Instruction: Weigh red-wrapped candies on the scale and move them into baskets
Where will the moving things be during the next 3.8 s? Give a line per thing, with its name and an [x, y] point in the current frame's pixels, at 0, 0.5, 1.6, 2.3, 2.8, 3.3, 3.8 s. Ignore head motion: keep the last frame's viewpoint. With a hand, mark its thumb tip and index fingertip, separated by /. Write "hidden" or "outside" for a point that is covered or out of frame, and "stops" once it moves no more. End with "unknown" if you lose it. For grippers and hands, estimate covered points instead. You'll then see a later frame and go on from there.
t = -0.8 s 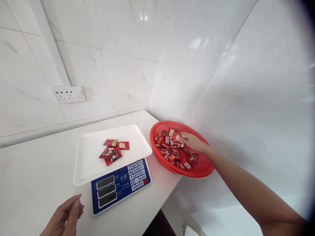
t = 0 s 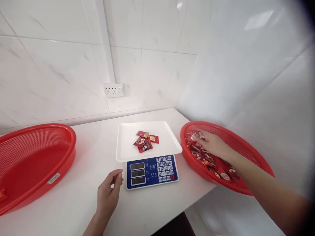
red candy with white oval label: [195, 138] [160, 145] stops
red and white wrapped candy: [200, 134] [171, 137] [148, 196] [158, 138] stops
orange-red candy with gold lettering: hidden hidden hidden hidden hidden [209, 154] [166, 143]
left hand: [121, 175]/[122, 172] [120, 175]/[121, 173] [144, 195]/[145, 200] [136, 188]/[139, 188] [134, 187]/[136, 187] [133, 184]/[135, 185] [132, 183]/[133, 184]
right hand: [194, 136]/[192, 135] [169, 140]/[165, 138] [150, 197]/[152, 204] [165, 147]/[163, 138] unknown

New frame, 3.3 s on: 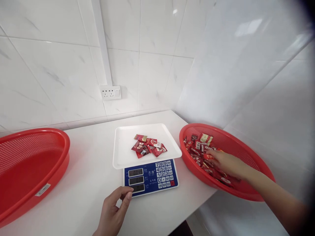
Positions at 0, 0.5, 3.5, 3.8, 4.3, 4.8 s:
orange-red candy with gold lettering: [209, 157] [165, 147] [153, 144] stops
right hand: [207, 157]/[207, 157] [159, 150]/[160, 147] [223, 153]/[217, 146] [223, 151]/[216, 146] [207, 161]/[211, 159] [206, 145]/[201, 139]

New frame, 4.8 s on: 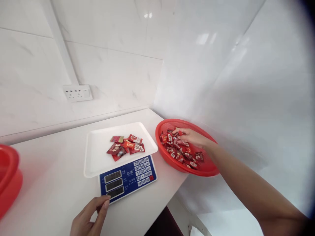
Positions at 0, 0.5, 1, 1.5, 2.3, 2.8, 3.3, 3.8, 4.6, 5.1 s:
orange-red candy with gold lettering: [128, 144] [128, 144] [128, 144] [128, 144] [128, 144] [128, 144] [128, 144] [128, 144] [129, 145] [150, 134]
maroon wrapped candy: [176, 134] [125, 146] [125, 146] [125, 146] [125, 146] [127, 139] [142, 132] [144, 134] [134, 139] [143, 141]
left hand: [110, 204]/[110, 200] [105, 202]/[109, 200] [105, 205]/[109, 202] [105, 200]/[109, 199] [99, 199]/[102, 197] [100, 200]/[105, 199] stops
right hand: [178, 138]/[173, 133] [137, 137]/[134, 129] [169, 157]/[167, 149] [164, 165]/[160, 158] [125, 151]/[122, 143] [126, 144]/[126, 137] [141, 139]/[145, 131] [143, 141]/[144, 134] [133, 148]/[132, 144] [149, 139]/[151, 133]

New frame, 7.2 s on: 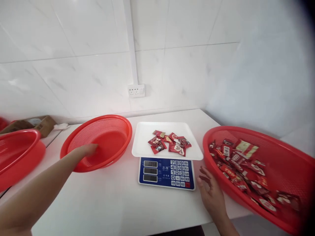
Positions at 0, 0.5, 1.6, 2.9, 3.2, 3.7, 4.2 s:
red candy with gold label: [168, 139] [168, 139] [168, 139] [168, 139] [168, 139] [168, 139] [158, 146]
pink and gold wrapped candy: [159, 134] [159, 134] [156, 135] hidden [116, 144] stops
dark red patterned candy: [155, 141] [155, 141] [154, 141] hidden [91, 157] stops
red and black wrapped candy: [159, 147] [159, 147] [159, 147] [159, 147] [163, 146] [136, 128] hidden
left hand: [103, 137]/[101, 134] [99, 133]/[96, 130] [158, 144]/[158, 132] [146, 140]/[144, 128] [171, 153]/[168, 137] [140, 132]/[140, 130] [157, 147]/[157, 146]

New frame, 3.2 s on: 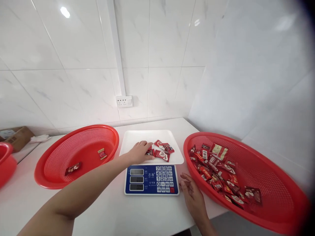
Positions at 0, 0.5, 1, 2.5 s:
red candy with gold label: [150, 146] [150, 146] [143, 153] hidden
red and black wrapped candy: [150, 153] [123, 137] hidden hidden
red candy with white oval label: [162, 155] [162, 155] [162, 155] [126, 137]
red and white wrapped candy: [159, 144] [159, 144] [159, 144] [129, 134]
left hand: [156, 159]/[154, 145] [127, 141]/[127, 138] [143, 155]/[143, 153] [128, 138]/[130, 136]

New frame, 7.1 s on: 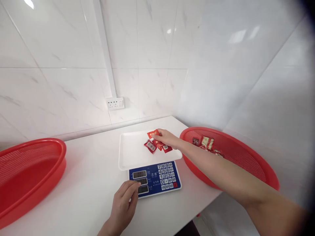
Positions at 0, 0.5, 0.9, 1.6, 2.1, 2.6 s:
red candy with white rectangular label: [150, 146] [137, 153] stops
small orange wrapped candy: [153, 134] [146, 150] stops
long red wrapped candy: [158, 144] [157, 146] [154, 143] [157, 155] stops
red candy with white rectangular label: [167, 148] [160, 147] stops
small orange wrapped candy: hidden hidden hidden [156, 128] [145, 143] [145, 143]
orange-red candy with gold lettering: hidden hidden hidden [154, 136] [153, 150] [153, 150]
left hand: [135, 189]/[142, 185] [134, 190]/[141, 186] [134, 189]/[141, 185] [134, 189]/[141, 185] [133, 189]/[140, 185] [122, 186]/[121, 181]
right hand: [152, 136]/[155, 136] [150, 142]/[152, 142] [150, 136]/[153, 137] [152, 128]/[152, 129] [151, 134]/[148, 132] [181, 142]/[178, 140]

